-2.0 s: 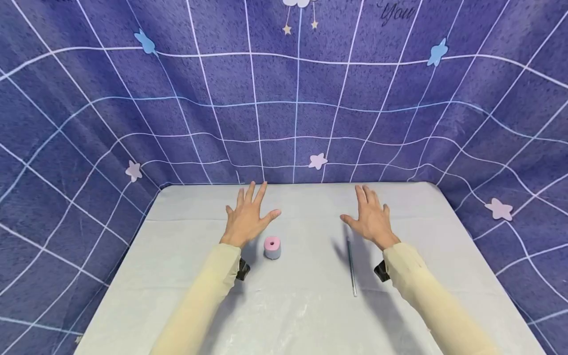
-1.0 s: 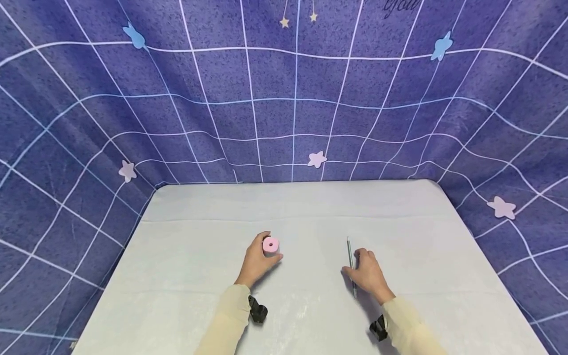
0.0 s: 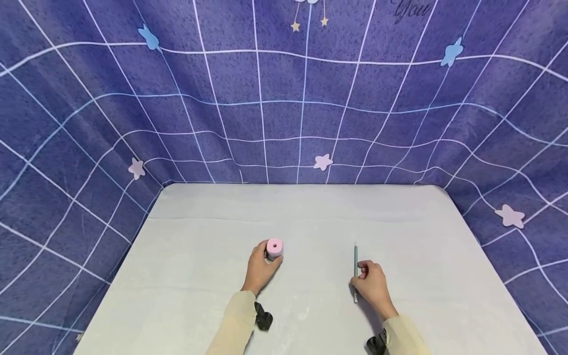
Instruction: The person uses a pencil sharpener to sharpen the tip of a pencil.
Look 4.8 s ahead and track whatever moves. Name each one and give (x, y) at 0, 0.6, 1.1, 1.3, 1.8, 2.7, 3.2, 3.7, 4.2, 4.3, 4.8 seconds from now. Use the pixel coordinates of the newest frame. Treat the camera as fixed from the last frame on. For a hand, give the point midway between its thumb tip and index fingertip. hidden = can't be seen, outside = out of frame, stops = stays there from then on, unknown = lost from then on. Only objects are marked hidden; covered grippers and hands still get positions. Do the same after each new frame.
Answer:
blue and pink pencil sharpener: (274, 248) (276, 248) (279, 242) (283, 241) (292, 242) (299, 254) (296, 262) (299, 261) (283, 256) (284, 256) (289, 254)
green striped pencil: (356, 272) (360, 261) (355, 251) (350, 249) (334, 248) (326, 253) (322, 262) (321, 260) (310, 256) (311, 255) (316, 254)
left hand: (271, 249) (273, 248) (275, 241) (279, 241) (287, 242) (298, 254) (297, 263) (297, 260) (284, 257) (286, 257) (293, 257)
right hand: (351, 274) (354, 264) (350, 253) (345, 252) (329, 251) (322, 252) (318, 260) (314, 263) (309, 258) (309, 254) (313, 255)

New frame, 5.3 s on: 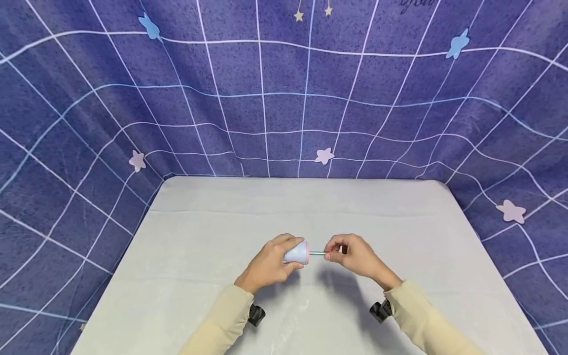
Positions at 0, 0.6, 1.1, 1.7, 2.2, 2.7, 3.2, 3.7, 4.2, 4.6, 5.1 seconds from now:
blue and pink pencil sharpener: (297, 252) (291, 247) (295, 250) (291, 243) (291, 249) (300, 253) (295, 243) (294, 247) (301, 254) (297, 250) (294, 244)
green striped pencil: (323, 253) (320, 248) (320, 248) (319, 241) (318, 248) (322, 253) (321, 244) (320, 246) (323, 253) (324, 250) (321, 242)
right hand: (319, 256) (319, 246) (315, 251) (318, 241) (312, 247) (317, 255) (319, 246) (318, 244) (318, 256) (323, 253) (321, 240)

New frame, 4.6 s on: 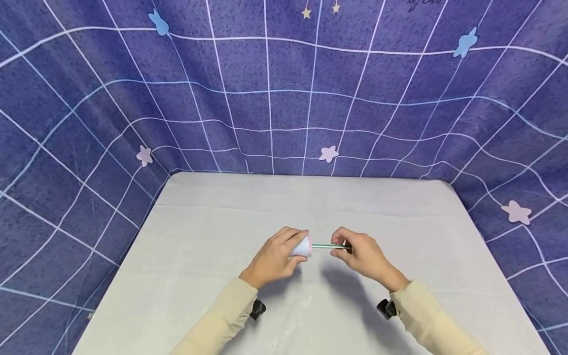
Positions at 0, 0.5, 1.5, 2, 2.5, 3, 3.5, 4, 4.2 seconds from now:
blue and pink pencil sharpener: (301, 247) (297, 240) (303, 253) (298, 244) (299, 256) (302, 258) (305, 264) (299, 242) (298, 244)
green striped pencil: (328, 247) (325, 238) (330, 254) (327, 246) (327, 258) (328, 259) (327, 263) (324, 243) (325, 245)
left hand: (302, 245) (301, 238) (309, 253) (304, 248) (305, 263) (308, 260) (307, 260) (301, 240) (302, 248)
right hand: (326, 250) (325, 237) (326, 255) (327, 248) (325, 256) (322, 261) (323, 267) (323, 246) (323, 243)

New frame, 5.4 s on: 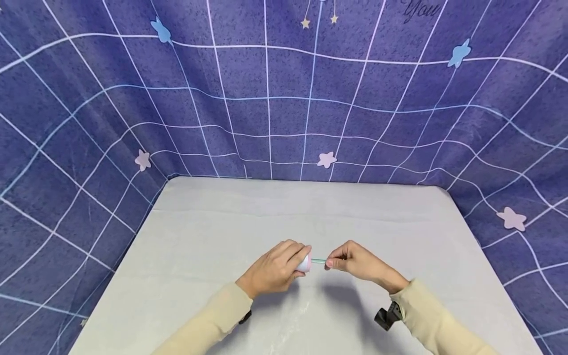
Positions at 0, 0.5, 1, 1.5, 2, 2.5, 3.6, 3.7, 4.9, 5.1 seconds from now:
blue and pink pencil sharpener: (302, 261) (297, 246) (293, 247) (292, 253) (300, 259) (300, 243) (299, 248) (299, 253) (294, 247) (294, 248)
green striped pencil: (325, 261) (322, 248) (321, 249) (317, 253) (323, 259) (326, 246) (326, 249) stops
left hand: (303, 258) (299, 245) (301, 249) (298, 253) (302, 257) (303, 242) (303, 248) (303, 252) (301, 248) (300, 248)
right hand: (320, 266) (320, 250) (322, 246) (312, 256) (318, 264) (324, 249) (322, 250) (321, 256) (323, 248) (322, 249)

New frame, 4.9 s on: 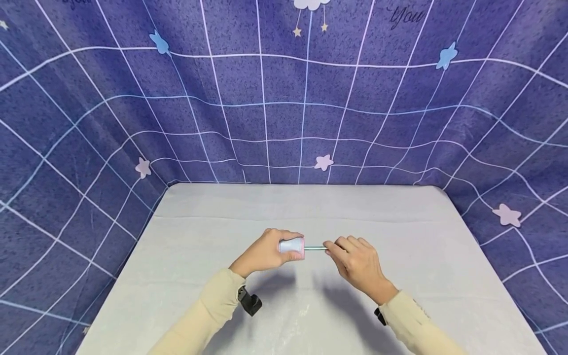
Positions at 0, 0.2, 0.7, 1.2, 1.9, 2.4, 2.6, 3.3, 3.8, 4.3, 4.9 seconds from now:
blue and pink pencil sharpener: (292, 248) (292, 249) (299, 256) (294, 253) (296, 259) (297, 262) (298, 260) (292, 245) (296, 259) (300, 264) (295, 250)
green striped pencil: (320, 248) (320, 249) (325, 255) (321, 253) (322, 258) (320, 261) (320, 260) (318, 245) (320, 259) (323, 263) (319, 250)
left hand: (298, 248) (298, 249) (303, 255) (298, 251) (301, 262) (300, 261) (299, 260) (296, 245) (301, 265) (303, 263) (298, 249)
right hand: (320, 247) (319, 249) (320, 260) (320, 256) (322, 256) (316, 263) (316, 262) (320, 243) (319, 256) (317, 266) (319, 251)

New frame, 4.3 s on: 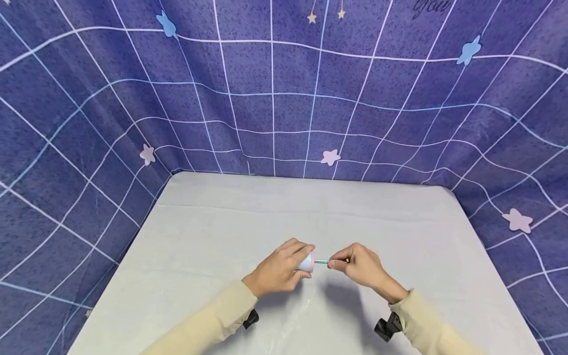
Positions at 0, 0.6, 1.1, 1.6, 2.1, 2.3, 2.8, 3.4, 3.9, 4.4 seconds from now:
blue and pink pencil sharpener: (304, 261) (300, 247) (299, 243) (302, 250) (305, 253) (307, 250) (300, 237) (303, 243) (304, 254) (307, 244)
green striped pencil: (328, 261) (325, 248) (325, 245) (325, 250) (327, 253) (330, 250) (326, 239) (329, 244) (325, 253) (331, 245)
left hand: (307, 260) (303, 245) (304, 245) (305, 249) (307, 252) (309, 248) (304, 236) (309, 244) (308, 252) (309, 244)
right hand: (321, 264) (324, 249) (324, 243) (320, 252) (322, 258) (323, 252) (323, 239) (325, 243) (320, 255) (325, 249)

